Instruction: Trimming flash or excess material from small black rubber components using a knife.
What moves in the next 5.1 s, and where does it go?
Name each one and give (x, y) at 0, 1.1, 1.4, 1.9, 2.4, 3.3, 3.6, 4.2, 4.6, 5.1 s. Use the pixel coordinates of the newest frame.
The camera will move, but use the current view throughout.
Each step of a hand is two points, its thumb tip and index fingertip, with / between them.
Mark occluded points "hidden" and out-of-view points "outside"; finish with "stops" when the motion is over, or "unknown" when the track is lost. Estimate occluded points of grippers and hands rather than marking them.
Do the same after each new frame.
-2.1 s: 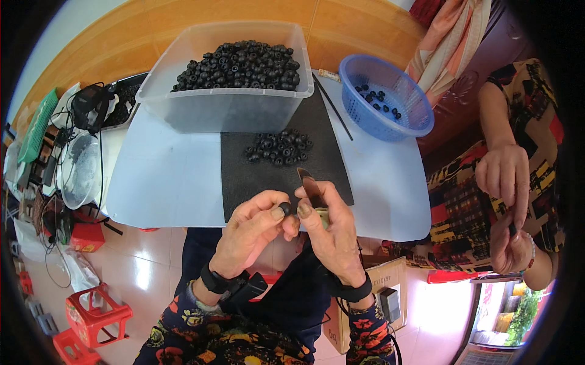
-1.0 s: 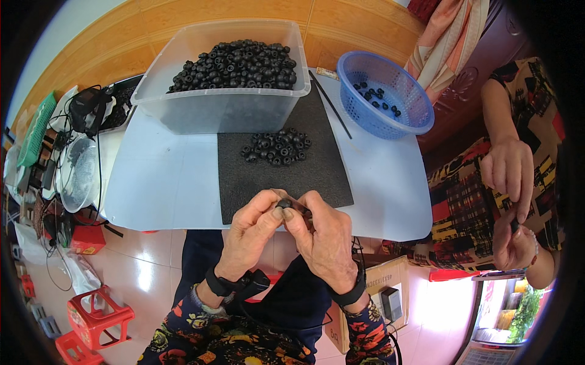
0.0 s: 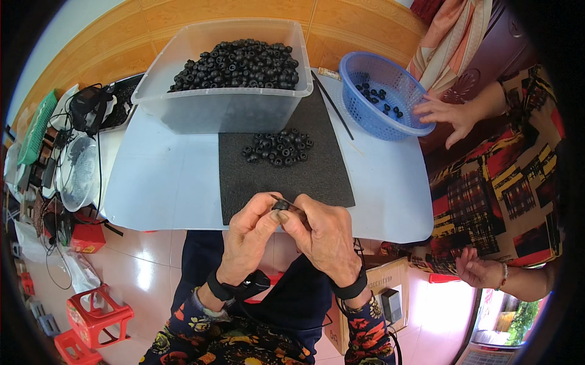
small knife with pale green handle: (301, 212) (317, 206) (319, 206) (315, 211) (310, 209) (307, 213) (331, 201) (364, 204) (375, 208) (366, 211)
small black rubber component: (281, 206) (285, 207) (288, 209) (287, 205) (288, 204) (292, 199) (301, 197) (341, 198) (362, 188) (364, 170)
left hand: (278, 214)/(284, 204) (282, 212)/(293, 204) (284, 215)/(294, 206) (282, 211)/(294, 202) (283, 211)/(291, 200) (284, 207)/(293, 197) (295, 204)/(308, 193) (334, 204)/(343, 197) (355, 192)/(368, 182) (355, 173)/(365, 169)
right hand: (281, 215)/(303, 220) (292, 205)/(295, 211) (296, 205)/(296, 214) (297, 209)/(301, 207) (286, 213)/(305, 212) (290, 211)/(305, 212) (315, 202)/(311, 206) (354, 198)/(342, 207) (374, 191)/(365, 205) (369, 196)/(361, 205)

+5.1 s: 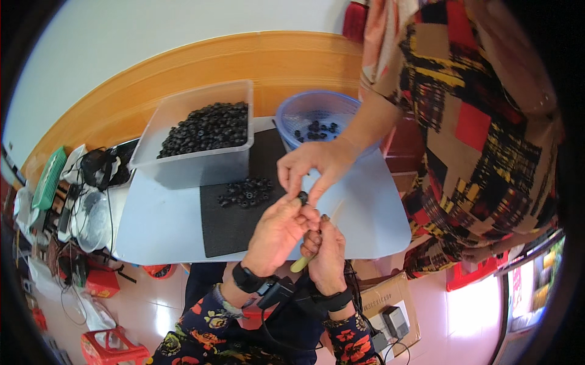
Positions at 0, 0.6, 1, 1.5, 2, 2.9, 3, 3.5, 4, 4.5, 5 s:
small knife with pale green handle: (322, 233) (301, 223) (233, 206) (232, 213) (259, 238) (286, 234) (287, 236) (286, 234) (290, 234) (281, 236) (283, 240)
small black rubber component: hidden hidden hidden (227, 217) (247, 237) (257, 244) (255, 242) (256, 238) (265, 243) (260, 236) (264, 236)
left hand: (295, 201)/(304, 196) (251, 223)/(260, 217) (211, 234)/(219, 233) (209, 230)/(219, 227) (234, 231)/(250, 230) (254, 245)/(262, 241) (254, 244)/(261, 240) (251, 239)/(262, 234) (263, 246)/(269, 238) (254, 237)/(264, 229) (258, 241)/(267, 232)
right hand: (322, 219)/(316, 228) (286, 217)/(284, 222) (231, 210)/(234, 199) (228, 220)/(231, 208) (250, 240)/(247, 226) (264, 237)/(262, 237) (263, 237)/(261, 238) (266, 237)/(269, 244) (271, 233)/(274, 236) (266, 243)/(278, 244) (266, 242)/(280, 243)

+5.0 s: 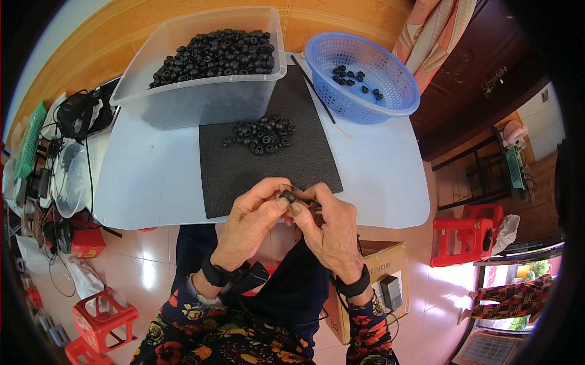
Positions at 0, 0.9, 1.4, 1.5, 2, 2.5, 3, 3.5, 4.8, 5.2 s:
small knife with pale green handle: (312, 203) (310, 206) (300, 212) (302, 217) (323, 204) (316, 200) (310, 196) (307, 201) (328, 190) (330, 193)
small black rubber component: (287, 196) (289, 201) (287, 201) (285, 201) (286, 203) (287, 202) (286, 195) (286, 196) (291, 197) (301, 194)
left hand: (280, 203)/(291, 191) (284, 207)/(292, 199) (280, 208)/(289, 197) (275, 208)/(285, 198) (282, 208)/(291, 200) (285, 207)/(294, 197) (283, 200)/(294, 192) (280, 204)/(288, 192) (287, 202)/(298, 195) (294, 198)/(308, 190)
right hand: (291, 206)/(305, 206) (289, 211)/(307, 213) (285, 215)/(304, 216) (280, 219)/(298, 218) (302, 197)/(301, 207) (297, 200)/(296, 210) (296, 198)/(300, 197) (288, 205)/(301, 203) (312, 191)/(309, 197) (312, 193)/(305, 202)

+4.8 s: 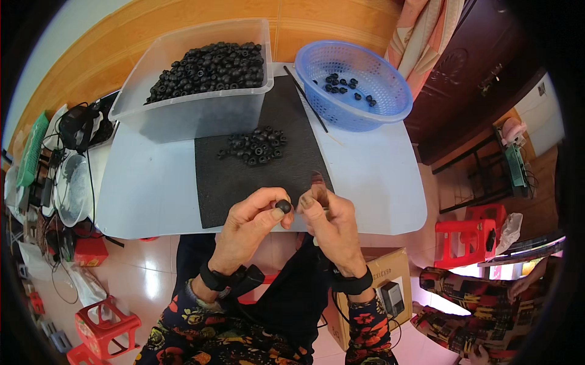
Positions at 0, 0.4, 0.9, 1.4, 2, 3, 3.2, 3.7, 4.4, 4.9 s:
small knife with pale green handle: (319, 199) (322, 202) (341, 195) (340, 194) (318, 167) (287, 188) (306, 197) (323, 197) (309, 199) (308, 203)
small black rubber component: (283, 206) (292, 203) (307, 180) (352, 85) hidden hidden hidden hidden hidden hidden
small black rubber component: hidden hidden hidden hidden hidden (277, 194) (282, 191) (287, 202) (287, 195) (287, 197)
left hand: (280, 212)/(290, 204) (285, 208)/(300, 199) (298, 182)/(313, 178) (343, 84)/(350, 94) (241, 184)/(254, 189) (271, 189)/(282, 187) (274, 194)/(287, 184) (282, 207)/(293, 194) (281, 203)/(290, 187) (284, 205)/(289, 189)
right hand: (303, 200)/(301, 206) (303, 202)/(297, 211) (335, 175)/(330, 188) (339, 173)/(333, 178) (312, 169)/(315, 166) (282, 196)/(286, 181) (291, 205)/(293, 187) (297, 197)/(296, 199) (287, 203)/(304, 204) (286, 206)/(303, 208)

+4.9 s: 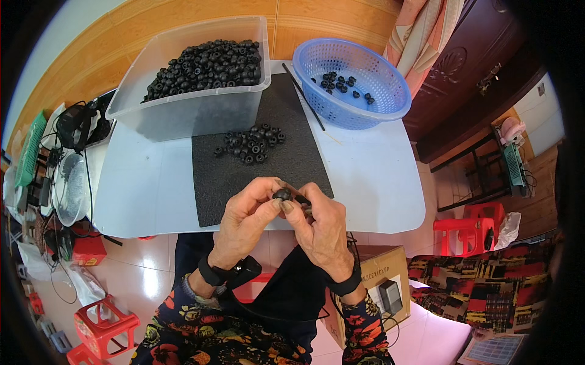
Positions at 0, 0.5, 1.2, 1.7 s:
small knife with pale green handle: (304, 202) (300, 202) (298, 202) (309, 190)
right hand: (282, 204)/(299, 206) (282, 204)/(298, 209) (281, 205)/(297, 211) (297, 191)/(295, 198)

